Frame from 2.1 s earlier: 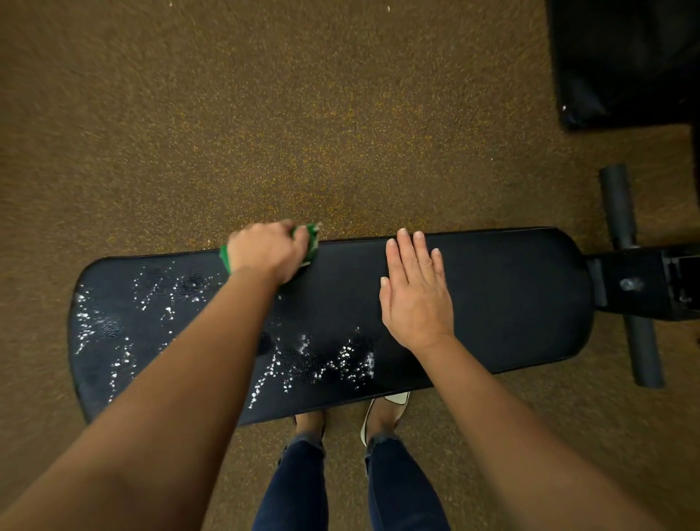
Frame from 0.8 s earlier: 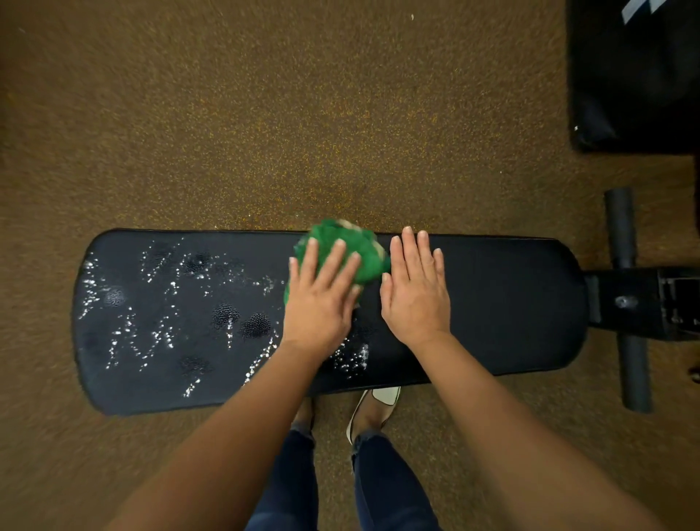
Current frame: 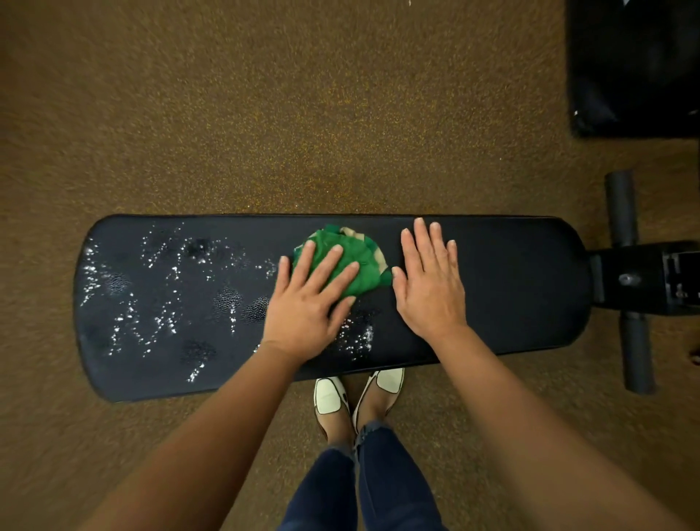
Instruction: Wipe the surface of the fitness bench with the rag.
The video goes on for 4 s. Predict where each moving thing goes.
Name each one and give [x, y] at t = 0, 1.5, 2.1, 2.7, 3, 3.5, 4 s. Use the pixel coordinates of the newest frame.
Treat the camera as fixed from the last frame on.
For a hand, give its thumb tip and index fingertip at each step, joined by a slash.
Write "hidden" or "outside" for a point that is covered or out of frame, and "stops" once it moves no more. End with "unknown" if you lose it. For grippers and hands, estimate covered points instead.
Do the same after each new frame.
green rag: [339, 265] [357, 317] [333, 284] [368, 322] [358, 284] [380, 293] [373, 291]
left hand: [351, 297]/[353, 264] [373, 348]/[369, 310] [348, 304]/[330, 272] [375, 356]/[373, 316] [380, 315]/[366, 279] [397, 324]/[388, 288] [377, 318]/[373, 281]
right hand: [397, 267]/[409, 232] [402, 275]/[415, 238] [413, 288]/[424, 251] [415, 288]/[424, 251] [415, 288]/[425, 250] [418, 292]/[425, 251] [420, 293]/[432, 249]

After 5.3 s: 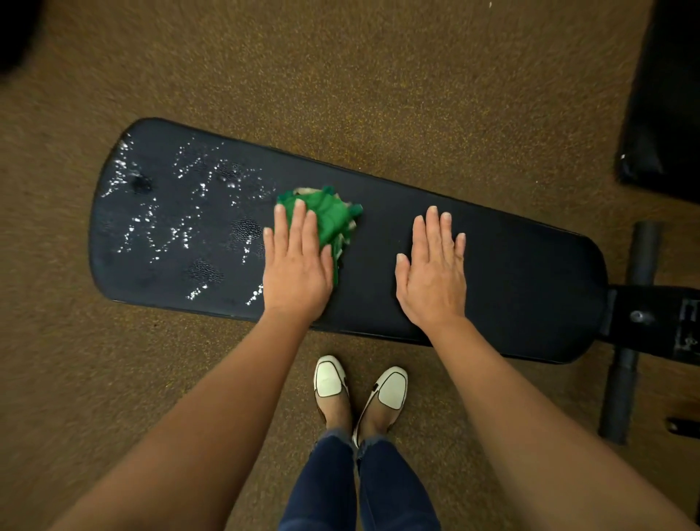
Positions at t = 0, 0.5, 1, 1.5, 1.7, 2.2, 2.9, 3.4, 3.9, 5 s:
green rag: [314, 226] [315, 205] [326, 205] [354, 260] [294, 245] [304, 253] [242, 298] [229, 300] [215, 298] [284, 274]
left hand: [325, 246]/[305, 215] [324, 224]/[301, 194] [344, 233]/[320, 205] [369, 289]/[344, 258] [311, 264]/[275, 246] [335, 270]/[295, 258] [265, 295]/[236, 326] [234, 301]/[234, 321] [234, 295]/[216, 319] [313, 267]/[272, 251]
right hand: [404, 254]/[424, 218] [403, 253]/[425, 217] [402, 252]/[424, 218] [400, 249]/[408, 207] stops

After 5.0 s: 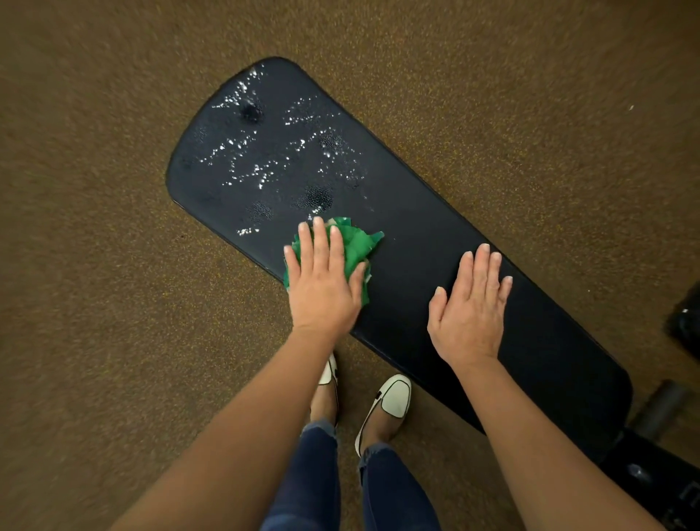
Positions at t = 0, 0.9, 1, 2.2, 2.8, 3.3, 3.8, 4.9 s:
green rag: [331, 256] [318, 223] [308, 202] [357, 186] [378, 204] [376, 210] [363, 187] [374, 180]
left hand: [360, 264]/[331, 230] [327, 232]/[319, 211] [328, 211]/[315, 193] [359, 202]/[348, 163] [387, 228]/[382, 191] [368, 233]/[373, 195] [363, 205]/[351, 169] [376, 205]/[376, 169]
right hand: [443, 290]/[474, 255] [443, 289]/[474, 254] [442, 284]/[472, 255] [411, 256]/[446, 222] [408, 252]/[442, 218] [408, 251]/[441, 217] [401, 245]/[429, 205] [397, 240]/[430, 204]

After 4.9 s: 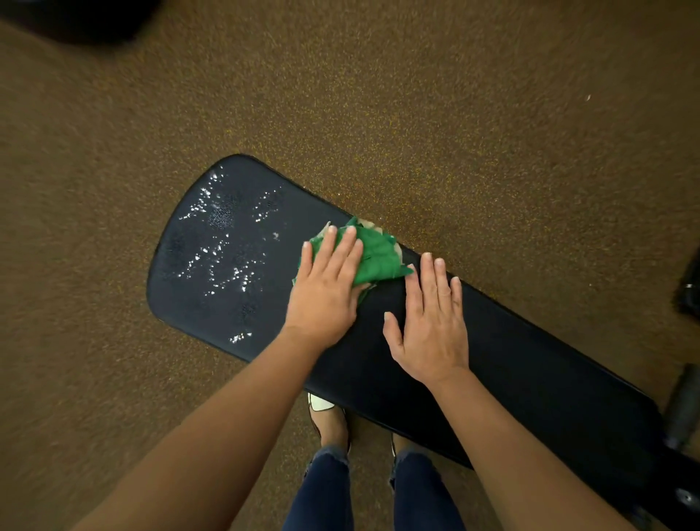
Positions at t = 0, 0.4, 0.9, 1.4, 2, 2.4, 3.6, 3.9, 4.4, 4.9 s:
green rag: [355, 257] [357, 265] [347, 246] [353, 235] [340, 220] [361, 233] [252, 176] [240, 179] [249, 179] [267, 190]
left hand: [363, 283]/[355, 245] [358, 290]/[360, 253] [345, 268]/[344, 233] [356, 254]/[356, 220] [361, 209]/[338, 204] [380, 219]/[354, 222] [265, 192]/[244, 171] [241, 192]/[213, 166] [257, 192]/[234, 165] [273, 206]/[258, 176]
right hand: [391, 313]/[417, 268] [393, 311]/[417, 267] [390, 307]/[415, 265] [383, 298]/[415, 265] [384, 299]/[416, 264] [384, 300]/[415, 264] [358, 285]/[381, 243] [337, 276]/[357, 235] [337, 277]/[357, 234] [329, 271]/[348, 226]

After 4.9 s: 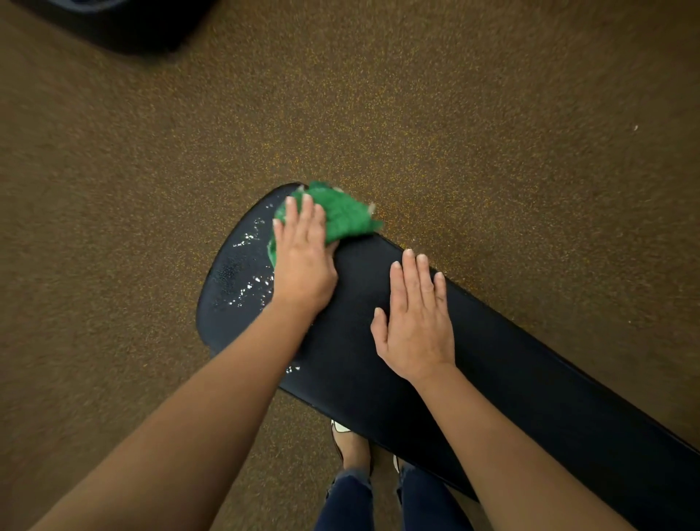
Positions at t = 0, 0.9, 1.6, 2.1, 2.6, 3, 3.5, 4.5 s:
green rag: [323, 221] [295, 196] [359, 228] [324, 207] [352, 223] [288, 179] [254, 200] [234, 226]
left hand: [327, 239]/[313, 206] [326, 196]/[307, 168] [363, 247]/[365, 223] [350, 209]/[331, 197] [396, 234]/[370, 236] [298, 174]/[285, 187] [265, 176]/[252, 194] [228, 202]/[219, 229]

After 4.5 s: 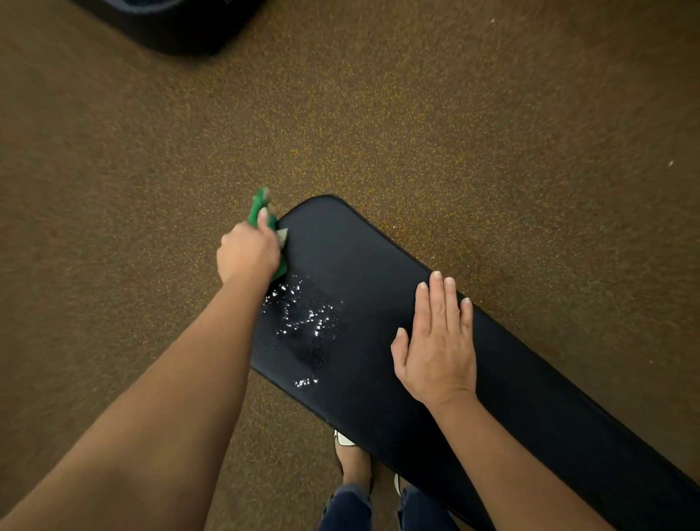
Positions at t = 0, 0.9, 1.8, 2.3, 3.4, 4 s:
green rag: [265, 232] [328, 256] [323, 280] [341, 248] [379, 308] [386, 288]
left hand: [262, 209]/[248, 234] [346, 276]/[330, 241] [333, 304]/[327, 261] [348, 266]/[338, 226] [343, 302]/[328, 262] [245, 325]/[224, 304]
right hand: [407, 330]/[431, 285] [406, 331]/[429, 286] [406, 330]/[430, 285] [405, 329]/[429, 284] [403, 272]/[422, 257] [357, 311]/[356, 273]

